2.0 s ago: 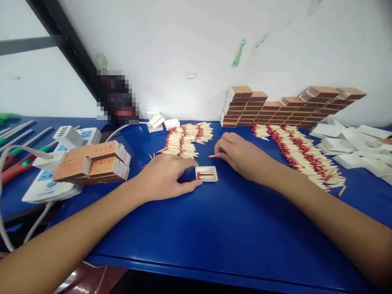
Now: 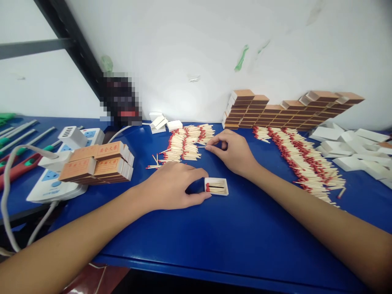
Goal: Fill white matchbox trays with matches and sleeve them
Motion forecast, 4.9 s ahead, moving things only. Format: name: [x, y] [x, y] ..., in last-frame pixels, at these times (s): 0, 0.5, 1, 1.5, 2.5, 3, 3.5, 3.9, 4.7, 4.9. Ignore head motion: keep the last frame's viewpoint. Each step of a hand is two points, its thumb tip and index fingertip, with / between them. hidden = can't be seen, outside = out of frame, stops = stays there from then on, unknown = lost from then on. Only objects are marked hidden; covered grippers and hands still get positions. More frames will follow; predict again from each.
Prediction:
white matchbox tray: [216, 186] [214, 184] [210, 179] [211, 177] [208, 173] stops
small pinch of red-tipped matches: [202, 146] [203, 148] [217, 153] [215, 153] hidden hidden hidden hidden hidden hidden
small pinch of red-tipped matches: hidden hidden hidden hidden [203, 146] [209, 150] [210, 154] [211, 155] [208, 170] hidden
left hand: [208, 194]/[206, 182] [205, 191]/[205, 179] [202, 185]/[202, 176] [202, 185]/[201, 175] [200, 180]/[198, 168] stops
right hand: [207, 146]/[208, 147] [210, 147]/[213, 151] [224, 153]/[229, 155] [221, 153]/[223, 153] [212, 148]/[204, 144] [212, 150]/[213, 151] [214, 155]/[214, 156] [215, 154]/[215, 157] [212, 161]/[213, 165] [220, 152]/[218, 152]

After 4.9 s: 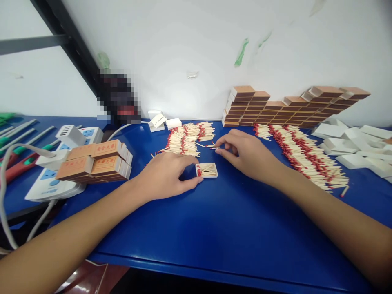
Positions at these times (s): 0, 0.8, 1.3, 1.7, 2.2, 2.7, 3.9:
small pinch of red-tipped matches: [211, 147] [211, 148] [211, 147] [211, 147] [204, 164] hidden hidden
right hand: [219, 150]/[218, 150] [216, 149]/[218, 149] [216, 148]/[215, 148] [217, 148]/[217, 150] [210, 161]/[211, 164] [206, 168]/[210, 170] [211, 168]/[212, 171]

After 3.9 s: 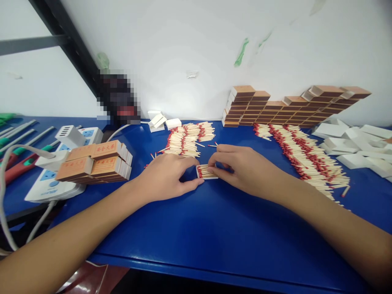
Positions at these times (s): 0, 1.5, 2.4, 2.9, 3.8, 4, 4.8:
white matchbox tray: [208, 171] [207, 172] [208, 172] [208, 171] [191, 143] stops
small pinch of red-tipped matches: hidden hidden hidden hidden [180, 168] [178, 171] [189, 173]
left hand: [200, 180]/[197, 168] [200, 180]/[198, 167] [200, 180]/[198, 167] [200, 180]/[198, 167] [184, 153]/[180, 145] [181, 150]/[177, 141] [183, 151]/[178, 142]
right hand: [212, 167]/[212, 171] [223, 146]/[226, 151] [230, 149]/[232, 152] [222, 149]/[225, 152] [208, 157]/[211, 161] [190, 177]/[179, 167] [194, 172]/[194, 174]

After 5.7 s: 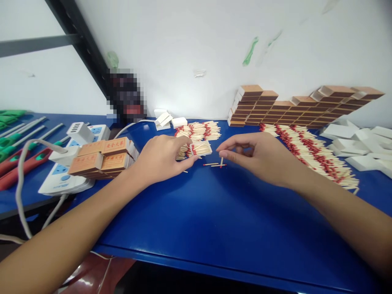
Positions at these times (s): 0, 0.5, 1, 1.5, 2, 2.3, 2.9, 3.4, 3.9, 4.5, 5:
white matchbox tray: [201, 149] [201, 150] [201, 149] [202, 150] [203, 153] [210, 163] [204, 158] [197, 141] [196, 137] [197, 139] [202, 152]
small pinch of red-tipped matches: [186, 171] [186, 171] [186, 171] [186, 171] [186, 171] [186, 171] [186, 171] [186, 171] [182, 174] [179, 176] [206, 167]
left hand: [195, 156]/[185, 155] [196, 157]/[187, 153] [195, 157]/[186, 154] [196, 158]/[188, 153] [197, 161]/[190, 154] [202, 170]/[199, 158] [198, 167]/[193, 158] [189, 149]/[184, 142] [190, 146]/[184, 139] [192, 148]/[186, 139] [197, 161]/[189, 155]
right hand: [220, 154]/[218, 157] [216, 163]/[219, 167] [226, 161]/[230, 165] [217, 169]/[218, 167] [225, 159]/[227, 162] [220, 162]/[220, 164] [219, 158]/[221, 159] [210, 160]/[204, 162] [185, 169]/[188, 174] [187, 176]/[189, 178] [215, 163]/[216, 167]

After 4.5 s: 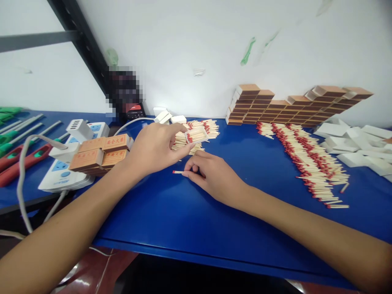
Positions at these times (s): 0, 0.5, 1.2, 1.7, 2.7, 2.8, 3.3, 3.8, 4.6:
white matchbox tray: [197, 136] [201, 149] [207, 167] [217, 191] [215, 186] [215, 188] [214, 185] [211, 177] [208, 179]
small pinch of red-tipped matches: [179, 172] [205, 162] hidden hidden hidden hidden hidden hidden hidden
small pinch of red-tipped matches: hidden hidden hidden [191, 155] [193, 153] [191, 154] [192, 154] [201, 152] hidden
left hand: [191, 144]/[186, 136] [196, 157]/[188, 152] [200, 175]/[197, 166] [207, 197]/[208, 187] [205, 194]/[205, 183] [206, 196]/[205, 185] [205, 193]/[204, 184] [203, 186]/[202, 175] [200, 186]/[197, 177]
right hand: [186, 172]/[188, 174] [213, 159]/[215, 163] [212, 146]/[213, 149] [196, 156]/[198, 158] [203, 155]/[198, 156] [200, 155]/[193, 155] [199, 155]/[198, 156] [209, 152]/[211, 154] [201, 157]/[193, 156]

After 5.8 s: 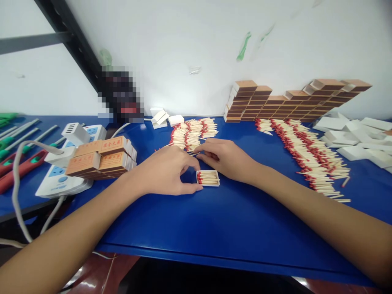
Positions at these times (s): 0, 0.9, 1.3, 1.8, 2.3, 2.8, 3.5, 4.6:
white matchbox tray: [208, 178] [204, 164] [204, 162] [204, 160] [203, 161] [203, 161] [204, 166] [201, 163]
red-tipped wooden match: [194, 154] [207, 148] [205, 150] [205, 152] [204, 154] [203, 155] hidden hidden
left hand: [200, 186]/[197, 177] [199, 173]/[194, 165] [199, 169]/[194, 161] [198, 168]/[194, 159] [198, 168]/[194, 159] [197, 168]/[193, 159] [197, 174]/[193, 165] [195, 172]/[191, 163]
right hand: [201, 155]/[196, 157] [215, 147]/[218, 148] [217, 149]/[220, 152] [216, 150]/[219, 153] [214, 153]/[217, 155] [209, 153]/[212, 157] [205, 154]/[205, 158] [211, 152]/[213, 154]

